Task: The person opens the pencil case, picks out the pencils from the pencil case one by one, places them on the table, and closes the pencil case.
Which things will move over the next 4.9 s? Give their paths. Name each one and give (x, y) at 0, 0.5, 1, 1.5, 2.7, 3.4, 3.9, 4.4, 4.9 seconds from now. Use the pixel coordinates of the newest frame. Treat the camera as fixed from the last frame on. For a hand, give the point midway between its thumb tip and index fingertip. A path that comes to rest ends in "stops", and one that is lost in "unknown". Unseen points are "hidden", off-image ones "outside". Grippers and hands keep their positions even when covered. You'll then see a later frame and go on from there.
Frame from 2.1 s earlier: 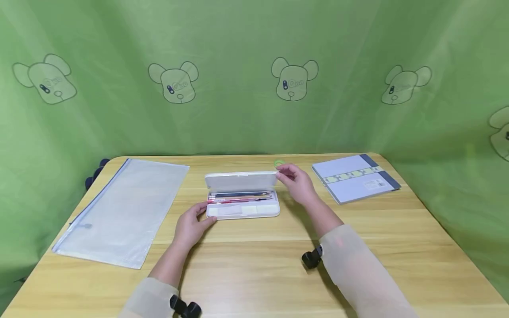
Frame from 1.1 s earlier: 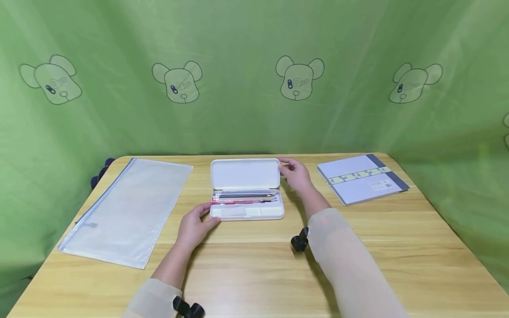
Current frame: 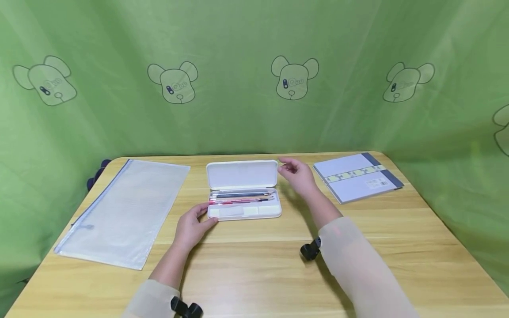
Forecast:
black pencil: hidden hidden hidden (240, 195) (274, 192) (323, 203) (326, 209) stops
right hand: (291, 164) (280, 187) (275, 194) (274, 195) (307, 194) (359, 206) (362, 211) stops

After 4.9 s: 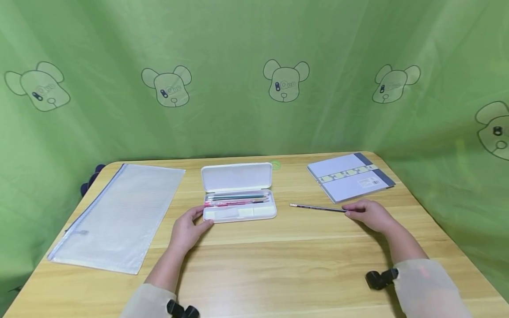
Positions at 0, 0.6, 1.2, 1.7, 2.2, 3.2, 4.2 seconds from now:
teal pencil: hidden hidden hidden hidden (238, 197) (239, 196) (284, 195)
right hand: (354, 209) (339, 197) (292, 192) (272, 192) (268, 195) (270, 195) (313, 196)

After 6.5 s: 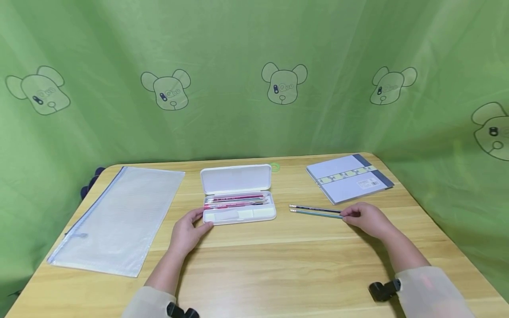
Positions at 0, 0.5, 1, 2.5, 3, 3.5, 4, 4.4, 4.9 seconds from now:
yellow pencil: hidden hidden hidden hidden (236, 198) (238, 196) (255, 195) (282, 195) (313, 207)
right hand: (353, 218) (346, 213) (314, 201) (269, 198) (270, 198) (273, 196) (290, 195) (319, 198) (351, 211)

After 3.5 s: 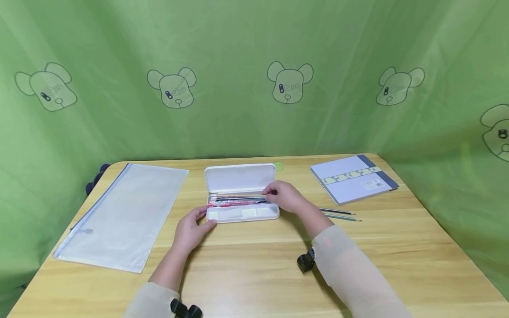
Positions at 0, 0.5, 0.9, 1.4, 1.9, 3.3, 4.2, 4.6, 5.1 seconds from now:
yellow pencil: (243, 195) (259, 194) (287, 195) (318, 208) (328, 217) (328, 221) (332, 222) stops
right hand: (277, 195) (294, 195) (323, 198) (355, 212) (363, 221) (357, 218) (305, 196) (284, 194) (273, 196)

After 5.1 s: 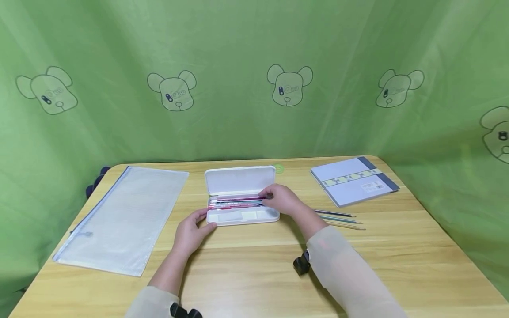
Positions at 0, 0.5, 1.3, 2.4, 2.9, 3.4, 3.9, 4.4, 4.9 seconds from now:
red pencil: (242, 199) (242, 199) (242, 199) (249, 196) (271, 198) (310, 210) (328, 220) (333, 227) (333, 229)
right hand: (273, 198) (272, 199) (272, 199) (281, 199) (304, 201) (339, 213) (358, 224) (362, 230) (362, 232)

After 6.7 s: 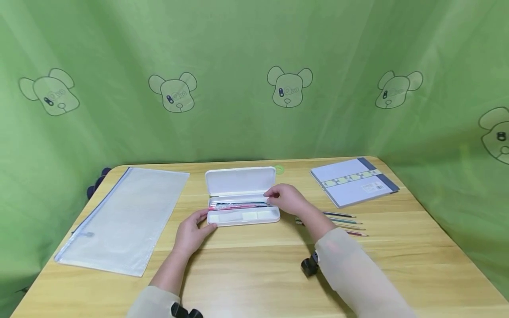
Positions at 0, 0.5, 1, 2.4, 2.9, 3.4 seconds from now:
dark blue pencil: (243, 203) (243, 203) (242, 202) (268, 197) (302, 207) (325, 222)
right hand: (279, 198) (273, 200) (273, 200) (302, 200) (334, 211) (358, 227)

